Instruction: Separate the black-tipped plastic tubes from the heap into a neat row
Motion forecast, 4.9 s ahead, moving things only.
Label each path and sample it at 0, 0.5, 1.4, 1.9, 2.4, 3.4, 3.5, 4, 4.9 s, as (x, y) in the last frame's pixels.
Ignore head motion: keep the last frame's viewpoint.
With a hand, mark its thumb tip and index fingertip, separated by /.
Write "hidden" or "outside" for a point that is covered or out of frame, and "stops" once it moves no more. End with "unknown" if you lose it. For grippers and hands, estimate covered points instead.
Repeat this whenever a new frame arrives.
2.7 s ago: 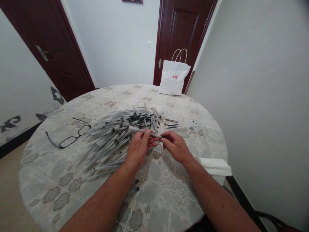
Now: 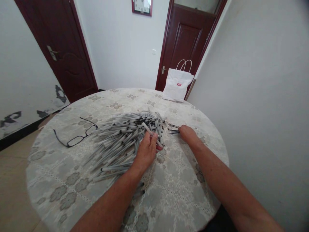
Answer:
translucent pen tube: (153, 134) (164, 140) (165, 145) (163, 144) (161, 142) (181, 143) (181, 144) hidden hidden
left hand: (158, 135)/(158, 139) (166, 148)/(169, 152) (167, 144)/(168, 154) (166, 143)/(165, 155) (163, 142)/(164, 140) (160, 141)/(160, 142) (159, 144)/(159, 144) (157, 154)/(158, 155) (164, 143)/(161, 136)
right hand: (183, 132)/(181, 133) (171, 134)/(168, 132) (168, 140)/(166, 143) (177, 134)/(175, 135) (184, 121)/(185, 116) (188, 146)/(185, 145) (187, 146)/(184, 144) (184, 143)/(182, 143) (183, 135)/(181, 136)

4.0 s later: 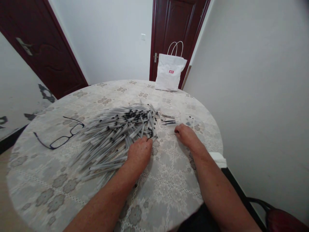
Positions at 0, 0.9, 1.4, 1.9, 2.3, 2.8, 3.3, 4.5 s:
translucent pen tube: hidden (159, 130) (145, 129) (145, 130) (144, 129) (143, 129) (142, 129) (137, 128)
left hand: (148, 147)/(150, 148) (153, 136)/(150, 129) (148, 127)/(150, 128) (149, 128)/(151, 128) (147, 127)/(148, 128) (147, 127)/(148, 128) (146, 127)/(148, 129) (140, 125)/(141, 127)
right hand: (177, 133)/(176, 133) (174, 126)/(172, 126) (164, 130)/(162, 130) (164, 127)/(163, 136) (164, 128)/(160, 135) (160, 131)/(159, 133) (162, 130)/(158, 130) (171, 129)/(170, 129)

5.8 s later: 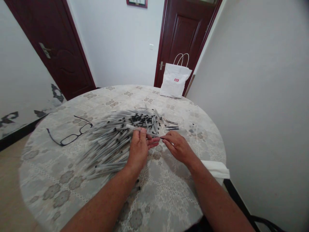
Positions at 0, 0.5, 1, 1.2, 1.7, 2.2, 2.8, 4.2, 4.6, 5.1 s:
translucent pen tube: (145, 133) (144, 131) (147, 131) (153, 133) (162, 141) (162, 142) (156, 139) (169, 150) (178, 143) (179, 141)
thin black pen refill: (160, 137) (170, 123) (171, 123) (171, 123) (171, 121) hidden hidden hidden hidden hidden
left hand: (145, 129)/(147, 132) (148, 129)/(150, 132) (152, 134)/(155, 133) (155, 140)/(159, 138) (164, 142)/(166, 152) (165, 141)/(162, 155) (157, 137)/(161, 138) (164, 144)/(165, 148) (158, 138)/(157, 142) (154, 136)/(153, 138)
right hand: (164, 142)/(160, 139) (176, 127)/(174, 128) (179, 128)/(177, 129) (178, 128)/(176, 128) (164, 137)/(161, 137) (164, 138)/(162, 139) (172, 141)/(169, 143) (177, 153)/(174, 153) (184, 144)/(182, 143) (182, 141)/(181, 140)

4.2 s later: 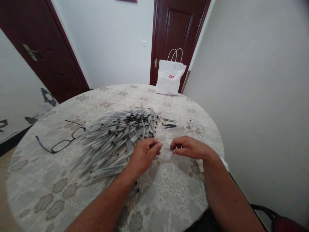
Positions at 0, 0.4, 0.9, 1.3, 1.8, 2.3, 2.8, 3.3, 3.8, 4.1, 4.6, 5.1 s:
translucent pen tube: (167, 149) (176, 141) (176, 139) hidden hidden hidden hidden hidden hidden hidden hidden hidden
translucent pen tube: hidden hidden hidden hidden hidden (153, 142) (163, 142) (146, 133) stops
small black pen tip: hidden hidden hidden hidden hidden hidden hidden (158, 143) (160, 139) (161, 136) (162, 137) (164, 136)
left hand: (161, 143)/(161, 147) (154, 137)/(154, 141) (150, 136)/(149, 138) (147, 135)/(147, 136) (148, 135)/(148, 137) (149, 136)/(150, 137) (162, 148)/(164, 144) (148, 132)/(148, 131) (151, 133)/(152, 134) stops
right hand: (175, 152)/(172, 152) (182, 141)/(180, 141) (180, 138)/(179, 138) (169, 142)/(162, 138) (160, 145)/(154, 139) (161, 139)/(158, 137) (169, 139)/(167, 133) (162, 138)/(160, 146) (164, 135)/(164, 144) (162, 138)/(162, 138) (163, 135)/(162, 142) (164, 135)/(162, 139)

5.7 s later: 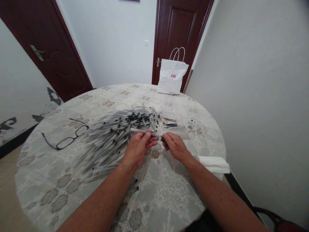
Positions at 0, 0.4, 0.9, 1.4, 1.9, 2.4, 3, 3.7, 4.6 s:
translucent pen tube: (146, 132) (146, 132) (146, 133) (140, 130) (142, 130) (146, 130) (134, 128) (136, 128) (158, 149)
thin black pen refill: hidden hidden hidden hidden hidden (157, 138) (162, 138) (165, 119) (169, 121)
small black pen tip: (162, 136) (163, 137) (161, 137) (165, 135) (193, 121) (192, 121) (192, 121) hidden hidden
left hand: (151, 132)/(153, 132) (151, 133)/(152, 132) (151, 133)/(152, 133) (144, 128)/(144, 131) (147, 129)/(146, 132) (153, 133)/(152, 133) (139, 126)/(139, 129) (141, 127)/(142, 130) (162, 146)/(162, 156)
right hand: (164, 135)/(162, 142) (166, 134)/(162, 140) (164, 135)/(161, 142) (165, 137)/(165, 135) (193, 121)/(197, 113) (158, 144)/(153, 136) (165, 140)/(163, 141) (167, 125)/(165, 127) (165, 131)/(161, 133)

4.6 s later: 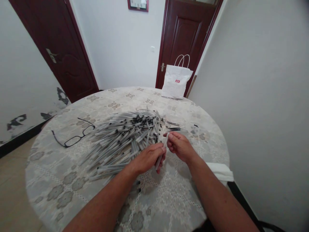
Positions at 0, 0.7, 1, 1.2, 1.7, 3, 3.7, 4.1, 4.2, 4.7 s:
translucent pen tube: (162, 152) (162, 145) (162, 145) (158, 150) (150, 145) (179, 145) (179, 143) hidden hidden hidden
translucent pen tube: hidden hidden hidden hidden hidden (157, 145) (156, 146) (157, 150) (158, 151) (162, 151)
left hand: (166, 149)/(166, 159) (166, 144)/(165, 153) (166, 146)/(161, 158) (160, 148)/(159, 159) (152, 142)/(152, 143) (152, 151)/(153, 150) (151, 155)/(154, 153) (152, 156)/(153, 158) (152, 156)/(154, 158) (155, 155)/(157, 154)
right hand: (169, 135)/(165, 136) (165, 140)/(164, 144) (167, 139)/(166, 144) (170, 136)/(168, 139) (177, 119)/(177, 116) (185, 146)/(183, 145) (183, 144)/(182, 143) (183, 143)/(182, 142) (182, 143)/(181, 142) (171, 150)/(166, 146)

